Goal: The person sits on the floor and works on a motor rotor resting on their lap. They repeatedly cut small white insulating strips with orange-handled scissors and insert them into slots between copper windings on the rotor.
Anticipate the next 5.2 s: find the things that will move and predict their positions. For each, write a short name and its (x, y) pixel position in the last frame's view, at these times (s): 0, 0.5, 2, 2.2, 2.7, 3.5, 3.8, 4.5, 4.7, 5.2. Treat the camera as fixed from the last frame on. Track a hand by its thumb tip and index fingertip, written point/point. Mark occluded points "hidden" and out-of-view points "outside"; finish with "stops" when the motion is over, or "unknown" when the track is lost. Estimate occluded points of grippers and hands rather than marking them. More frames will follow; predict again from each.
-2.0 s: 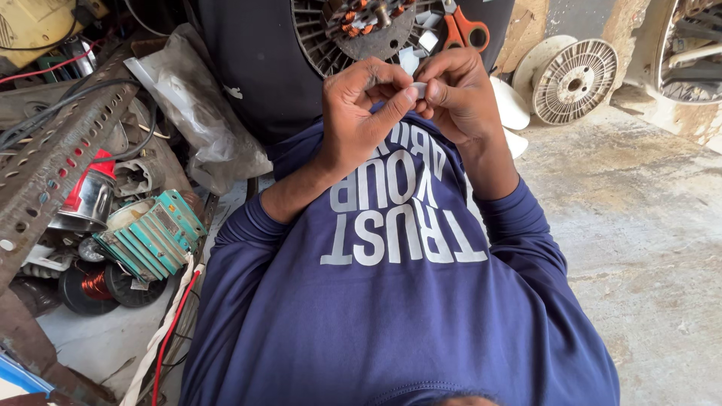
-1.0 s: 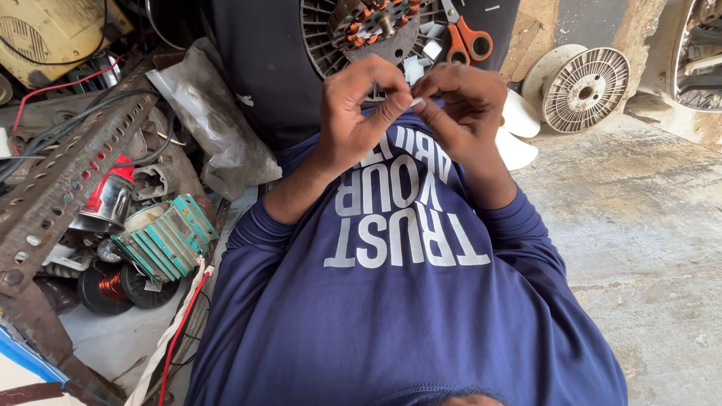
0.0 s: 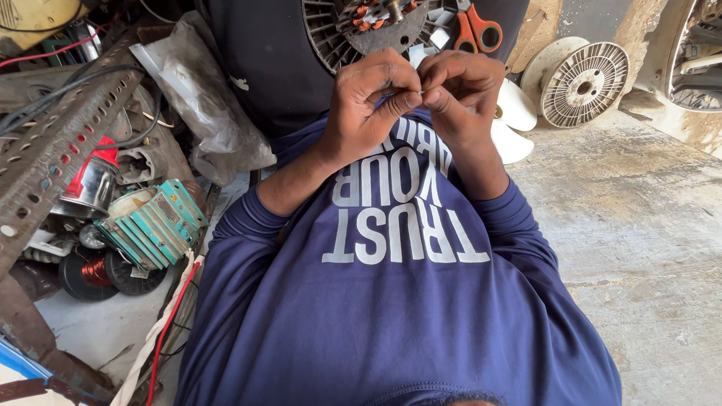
motor rotor with copper windings: (381, 9) outside (391, 16) (392, 13) (380, 16) (381, 35) (377, 30) (397, 20) (383, 17) (383, 17)
orange-handled scissors: (473, 23) (473, 23) (473, 23) (473, 23) (473, 23) (473, 23) (473, 23) (473, 23) (473, 23) (490, 46)
small white insulating strip: (422, 92) (417, 67) (385, 33) (384, 29) (383, 29) hidden hidden hidden hidden hidden
left hand: (421, 96)/(417, 95) (376, 32)/outside (380, 27)/(371, 8) (380, 26)/(371, 3) (373, 36)/(361, 1) (359, 50)/(366, 19) (355, 43)/(362, 14) (384, 29)/outside (408, 59)/(406, 44) (431, 62)/(438, 51)
right hand: (427, 96)/(428, 87) (423, 63)/(430, 55) (396, 23)/(395, 13) (390, 18)/(392, 8) (379, 29)/(409, 22) (376, 36)/(416, 40) (375, 35)/(417, 43) (431, 32)/(437, 15) (472, 56)/(477, 35) (488, 65)/(501, 40)

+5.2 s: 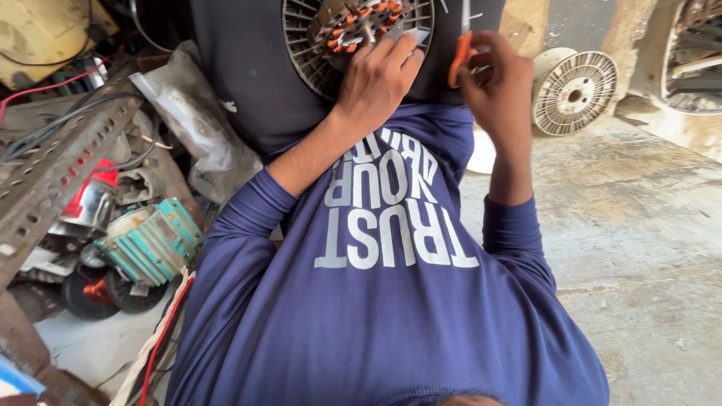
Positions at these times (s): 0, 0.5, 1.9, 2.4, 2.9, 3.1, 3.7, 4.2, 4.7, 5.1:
orange-handled scissors: (464, 47) (457, 70) (419, 112) (406, 116) (402, 113) (439, 69) (439, 41) (449, 43) stops
small white insulating strip: hidden (391, 71) (392, 83) (381, 80) (378, 77) (381, 82) (388, 91) (405, 112) (403, 106) (405, 101)
left hand: (406, 65)/(412, 54) (395, 74)/(390, 68) (378, 88)/(381, 72) (377, 86)/(375, 80) (373, 82)/(372, 78) (376, 82)/(374, 80) (382, 93)/(381, 88) (400, 111)/(400, 102) (400, 105)/(395, 90) (406, 112)/(400, 102)
right hand: (461, 65)/(470, 40) (435, 95)/(450, 67) (395, 141)/(406, 121) (387, 143)/(395, 116) (391, 139)/(403, 122) (415, 94)/(429, 79) (428, 70)/(432, 63) (420, 114)/(415, 106) (404, 117)/(411, 101) (416, 101)/(411, 98)

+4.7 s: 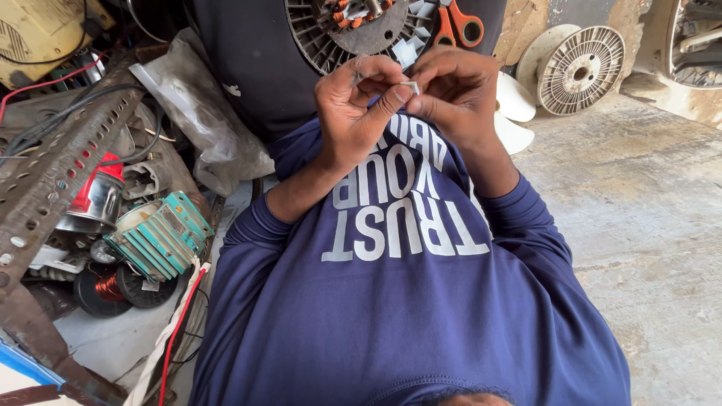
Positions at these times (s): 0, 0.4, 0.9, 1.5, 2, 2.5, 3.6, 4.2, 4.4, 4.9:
motor rotor with copper windings: (359, 10) (359, 10) (359, 10) (359, 10) outside (354, 7) (366, 15) (363, 26) (365, 28) (357, 29)
small white insulating strip: (411, 87) (413, 81) (415, 87) (411, 82) (398, 46) (384, 24) (362, 25) (364, 36) hidden hidden
left hand: (408, 86)/(402, 70) (414, 92)/(408, 83) (406, 79)/(404, 86) (407, 76)/(402, 77) (363, 37)/outside (358, 31)/(349, 1) (360, 30)/(352, 2) (357, 40)/(348, 12) (359, 38)/(343, 9) (339, 39)/(340, 13)
right hand: (412, 99)/(419, 82) (425, 81)/(419, 78) (423, 89)/(420, 80) (411, 82)/(418, 71) (406, 40)/(407, 40) (389, 17)/(393, 23) (369, 19)/(366, 9) (362, 41)/(381, 31) (367, 32)/(395, 34) (351, 25)/(390, 28)

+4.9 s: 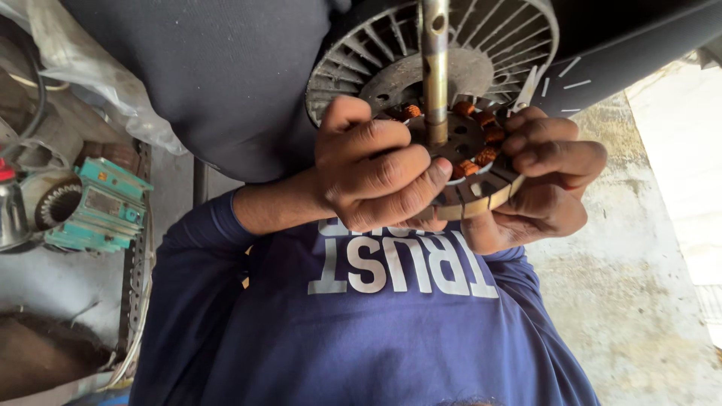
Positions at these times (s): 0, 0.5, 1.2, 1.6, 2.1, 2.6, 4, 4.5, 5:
motor rotor with copper windings: (449, 158) (464, 168) (445, 120) stops
orange-handled scissors: (523, 99) (523, 99) (523, 99) (512, 122) (452, 194) (452, 220) (451, 227) (453, 231) (461, 237)
small white insulating strip: hidden hidden hidden hidden (483, 241) (482, 271) (486, 269) (484, 264) (485, 261)
left hand: (441, 225)/(449, 168) (462, 214)/(474, 179) (470, 169)/(489, 156) (475, 179)/(475, 178) (472, 242)/(473, 233) (474, 273)/(456, 272) (477, 273)/(477, 268) (476, 267)/(475, 262) (478, 267)/(474, 260)
right hand: (458, 197)/(500, 203) (516, 180)/(535, 177) (499, 177)/(550, 166) (511, 171)/(544, 173) (442, 254)/(462, 227) (439, 279)/(448, 248) (434, 266)/(454, 240) (432, 266)/(451, 238) (443, 262)/(459, 245)

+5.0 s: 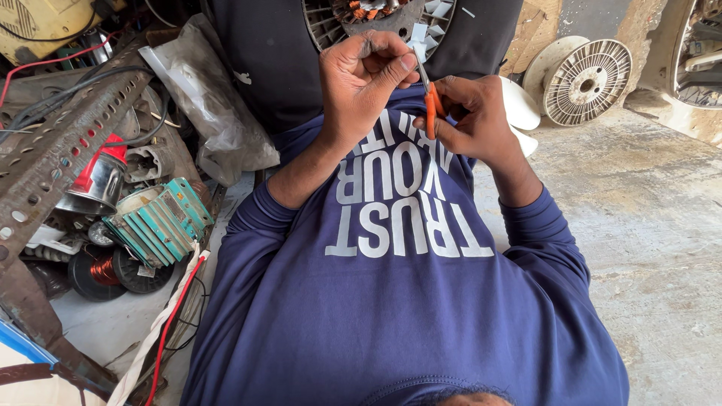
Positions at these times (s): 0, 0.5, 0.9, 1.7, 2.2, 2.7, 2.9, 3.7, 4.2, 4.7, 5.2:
motor rotor with copper windings: (373, 7) (373, 7) (373, 7) (373, 7) (373, 7) (373, 7) (373, 7) (373, 7) (373, 7) (383, 3) (399, 28)
orange-handled scissors: (431, 103) (473, 19) (470, 25) stops
small white insulating strip: (415, 52) (402, 61) (412, 69) (427, 89) (433, 96) (427, 94) (425, 93) (421, 84) (421, 85) (414, 61) (408, 4)
left hand: (410, 58)/(408, 59) (395, 59)/(394, 55) (406, 72)/(405, 69) (423, 89)/(409, 95) (431, 95)/(417, 100) (419, 89)/(411, 80) (415, 92)/(409, 76) (419, 81)/(416, 87) (420, 91)/(413, 90) (372, 36)/(337, 2) (380, 10)/outside
right hand: (416, 119)/(428, 105) (466, 26)/(485, 22) (460, 45)/(470, 32) (437, 89)/(432, 87) (440, 95)/(437, 89) (422, 101)/(431, 86) (418, 90)/(425, 86) (433, 88)/(428, 78) (427, 84)/(423, 80) (416, 60)/(422, 55) (409, 1)/(412, 1)

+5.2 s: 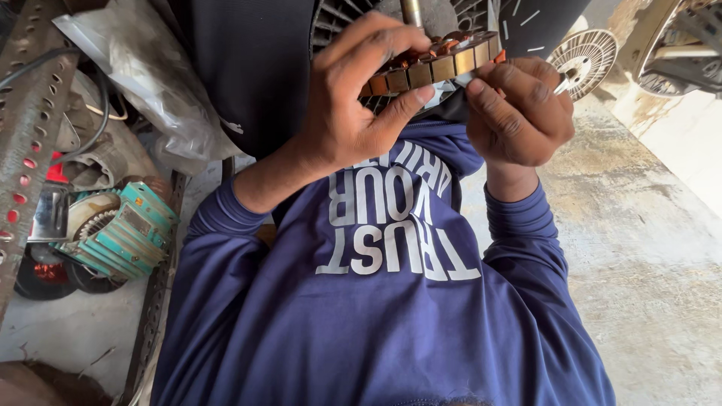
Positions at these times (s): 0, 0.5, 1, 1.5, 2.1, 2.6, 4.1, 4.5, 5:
motor rotor with copper windings: (430, 64) (430, 69) (432, 71) (427, 65) (415, 70) (417, 75) (410, 46) stops
orange-handled scissors: (498, 51) (498, 51) (498, 51) (498, 51) (498, 51) (498, 51) (498, 51) (498, 51) (494, 66)
small white insulating strip: (464, 80) (452, 88) (437, 94) (428, 86) (423, 94) (433, 87) hidden hidden hidden
small white insulating strip: hidden hidden hidden hidden hidden hidden (459, 82) (438, 155) (411, 157)
left hand: (434, 91)/(424, 42) (424, 83)/(421, 56) (425, 85)/(419, 61) (424, 81)/(418, 50) (421, 92)/(402, 37) (408, 89)/(404, 43) (444, 160)/(437, 152) (442, 172)/(434, 151) (417, 159)/(415, 156)
right hand: (465, 74)/(470, 79) (456, 84)/(462, 85) (447, 84)/(452, 80) (436, 77)/(442, 75) (426, 89)/(441, 76) (426, 74)/(453, 75) (463, 93)/(470, 76) (449, 148)/(454, 146) (500, 105)/(523, 89)

